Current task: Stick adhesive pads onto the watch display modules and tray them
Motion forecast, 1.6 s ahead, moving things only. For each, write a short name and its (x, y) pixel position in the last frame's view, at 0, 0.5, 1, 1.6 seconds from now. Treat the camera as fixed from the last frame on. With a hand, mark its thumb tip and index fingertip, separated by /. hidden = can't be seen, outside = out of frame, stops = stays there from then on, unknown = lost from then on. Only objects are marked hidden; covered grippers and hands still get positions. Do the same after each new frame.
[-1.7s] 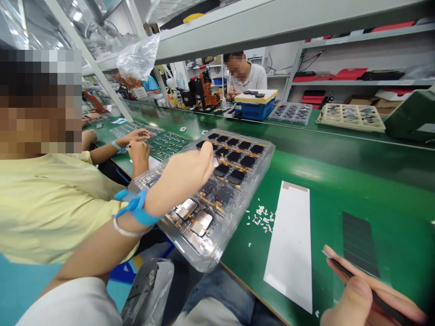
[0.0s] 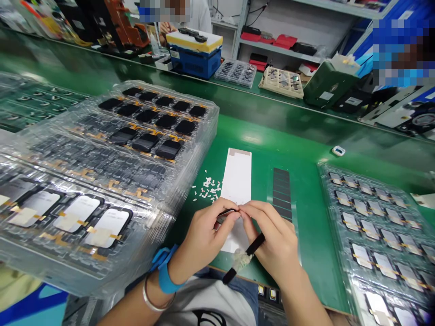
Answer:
watch display module with orange flex cable: (228, 214) (241, 240) (228, 213) (219, 203)
black tweezers wrapped with tape: (243, 259) (253, 189) (260, 175) (253, 179)
left hand: (235, 212)/(239, 216) (251, 240)/(252, 244) (234, 213)/(234, 215) (224, 201)/(222, 199)
right hand: (244, 214)/(238, 211) (239, 178)/(239, 184) (231, 186)/(236, 191) (224, 199)/(226, 206)

